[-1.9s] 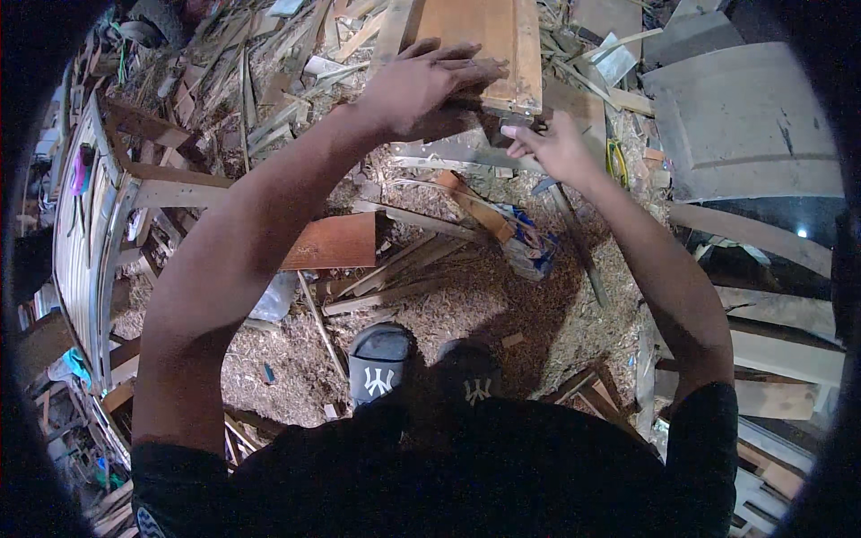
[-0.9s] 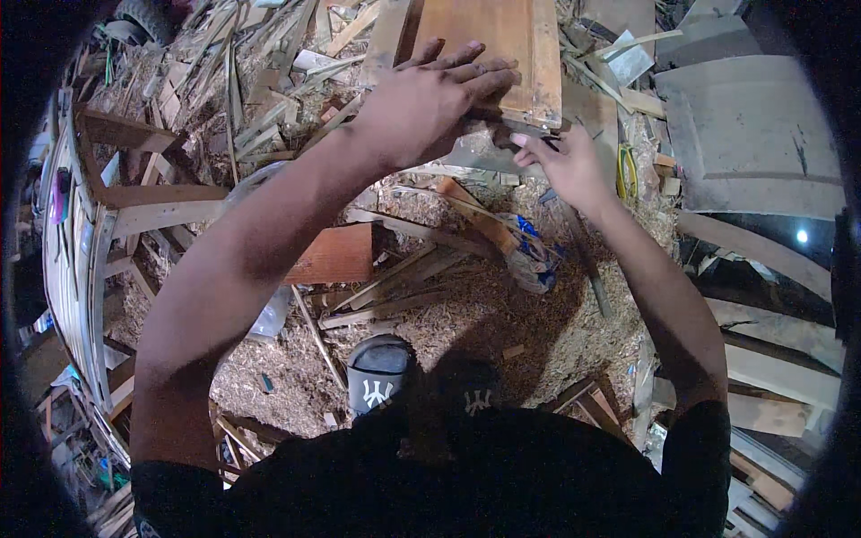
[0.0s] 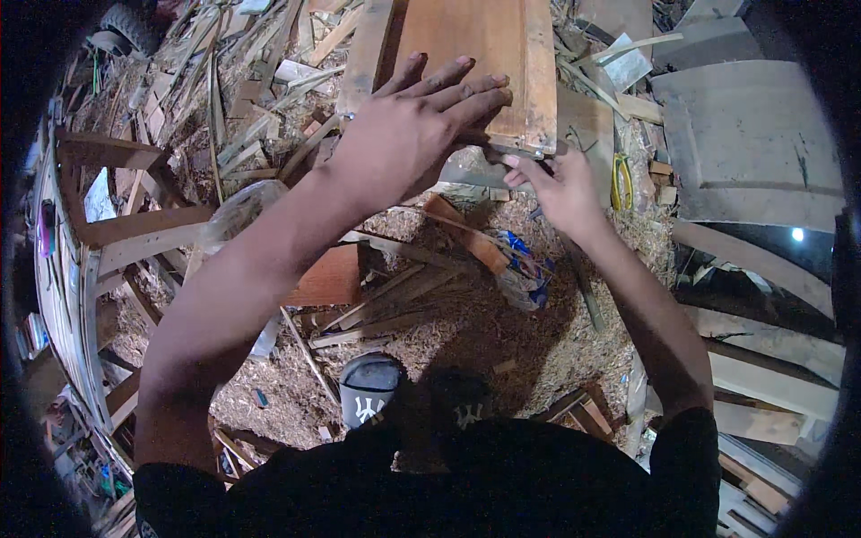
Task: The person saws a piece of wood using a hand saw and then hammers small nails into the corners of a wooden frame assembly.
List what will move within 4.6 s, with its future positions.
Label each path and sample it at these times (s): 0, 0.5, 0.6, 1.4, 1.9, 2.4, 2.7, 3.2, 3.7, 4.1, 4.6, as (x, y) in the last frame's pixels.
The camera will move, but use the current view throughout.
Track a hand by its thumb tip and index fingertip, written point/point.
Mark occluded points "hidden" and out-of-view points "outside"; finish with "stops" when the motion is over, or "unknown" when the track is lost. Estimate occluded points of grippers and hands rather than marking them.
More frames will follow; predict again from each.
left hand: (456, 134)/(504, 89) (460, 135)/(500, 94) (460, 135)/(501, 95) (459, 136)/(505, 90) (460, 145)/(510, 86) (430, 155)/(476, 79) (312, 215)/(325, 139) (243, 280)/(222, 244) (266, 277)/(261, 251) (270, 277)/(265, 259) (268, 287)/(259, 263)
right hand: (510, 155)/(507, 144) (517, 159)/(509, 156) (517, 158)/(511, 156) (517, 160)/(512, 158) (509, 157)/(514, 143) (525, 172)/(556, 123) (513, 227)/(534, 164) (306, 232)/(286, 199) (300, 236)/(305, 230) (289, 214)/(276, 207) (273, 218)/(264, 210)

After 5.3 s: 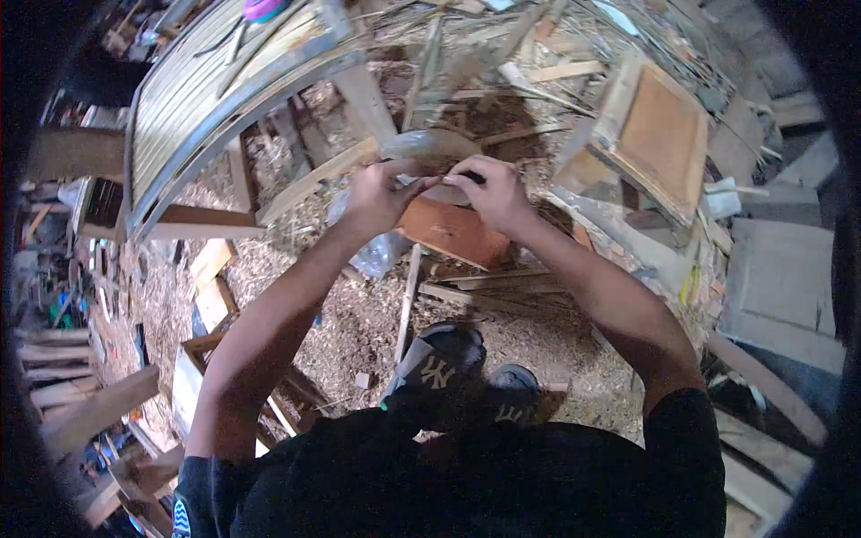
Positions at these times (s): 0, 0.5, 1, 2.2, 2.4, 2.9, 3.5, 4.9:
small nail: (441, 179) (476, 200) hidden (673, 200) (674, 201) (675, 202) (675, 202) hidden
left hand: (431, 181)/(423, 169) (474, 190)/(467, 185) (552, 134)/(544, 122) (619, 135)/(594, 96) (625, 137)/(596, 96) (614, 132)/(587, 95) (614, 134)/(587, 99) (609, 130)/(576, 94)
right hand: (450, 176)/(451, 172) (486, 206)/(483, 193) (648, 236)/(650, 221) (678, 208)/(680, 202) (677, 211)/(680, 205) (674, 213)/(679, 208) (671, 216)/(678, 211) (689, 235)/(700, 218)

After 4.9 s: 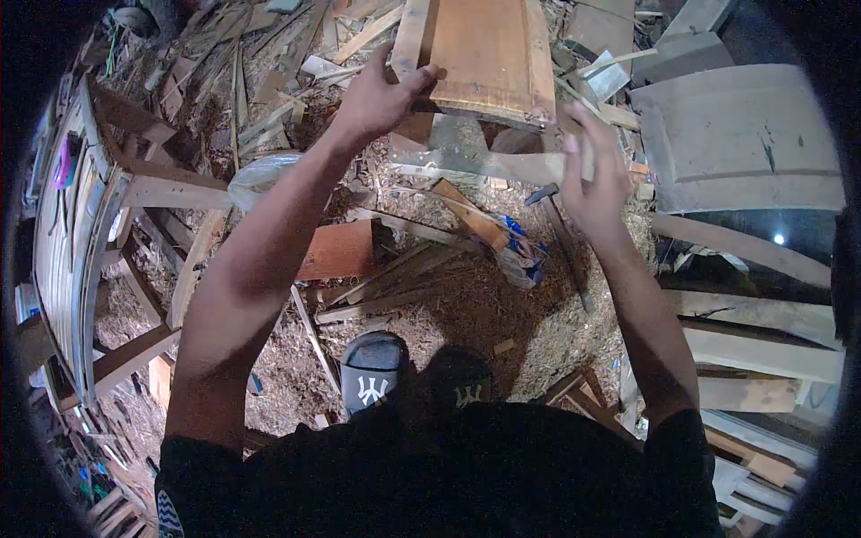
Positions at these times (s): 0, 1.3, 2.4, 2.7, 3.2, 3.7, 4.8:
left hand: (430, 69)/(388, 49) (457, 110)/(462, 73) (466, 109)/(466, 71) (460, 109)/(465, 74) (462, 113)/(463, 74) (454, 111)/(469, 72) (456, 119)/(468, 78)
right hand: (571, 139)/(576, 114) (512, 134)/(513, 129) (514, 135)/(512, 131) (514, 136)/(513, 132) (519, 136)/(518, 129) (520, 137)/(517, 132) (516, 140)/(514, 138)

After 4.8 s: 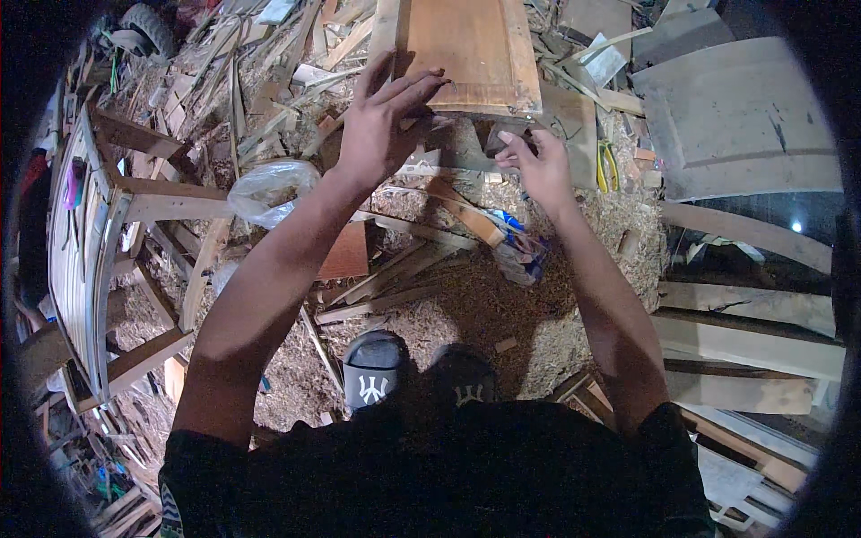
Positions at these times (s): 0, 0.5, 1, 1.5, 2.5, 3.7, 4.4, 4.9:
right hand: (504, 132)/(504, 130) (506, 129)/(506, 128) (507, 133)/(504, 128) (508, 132)/(506, 130) (507, 131)/(505, 130) (509, 132)/(508, 126) (510, 133)/(509, 130) (525, 142)/(531, 129)

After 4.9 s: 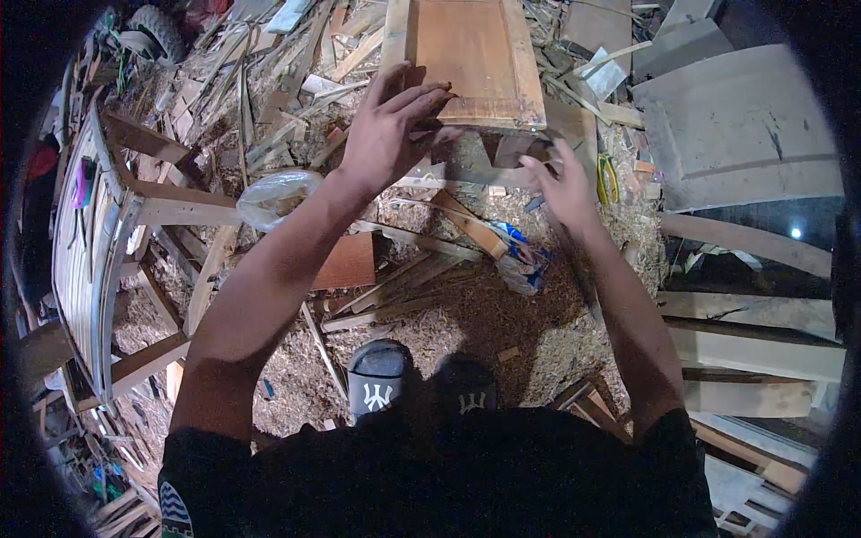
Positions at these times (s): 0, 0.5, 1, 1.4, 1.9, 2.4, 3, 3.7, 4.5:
wooden-handled hammer: (576, 264) (567, 234) (597, 195) (573, 156) (564, 160) (573, 152) (577, 119) (597, 122) (606, 143)
right hand: (531, 156)/(536, 143) (567, 259)/(579, 244) (605, 235)/(608, 191) (603, 205)/(587, 152) (611, 220)/(587, 152) (614, 217)/(587, 152) (615, 189)/(598, 125) (630, 192)/(609, 135) (615, 214)/(626, 157)

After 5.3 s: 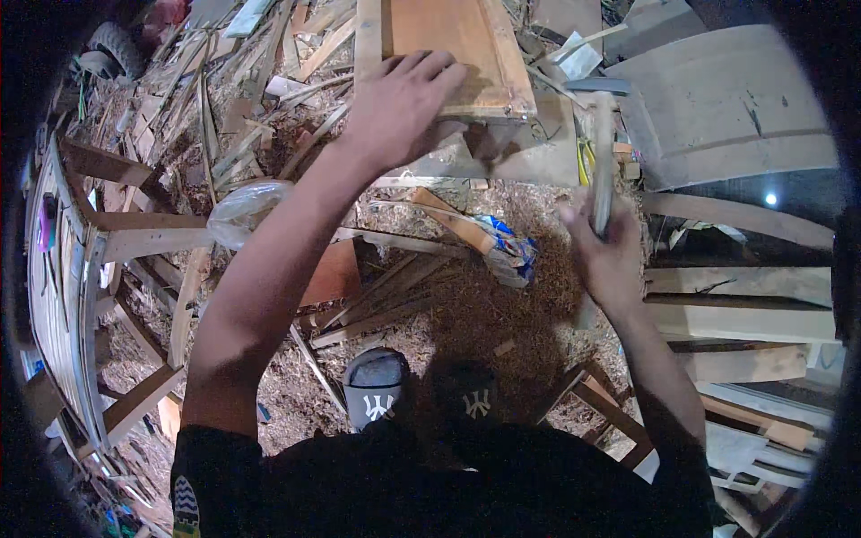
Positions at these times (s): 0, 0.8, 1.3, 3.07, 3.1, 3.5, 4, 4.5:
wooden-handled hammer: (603, 168) (524, 134) stops
right hand: (567, 205)/(578, 185) (503, 128)/(499, 124) stops

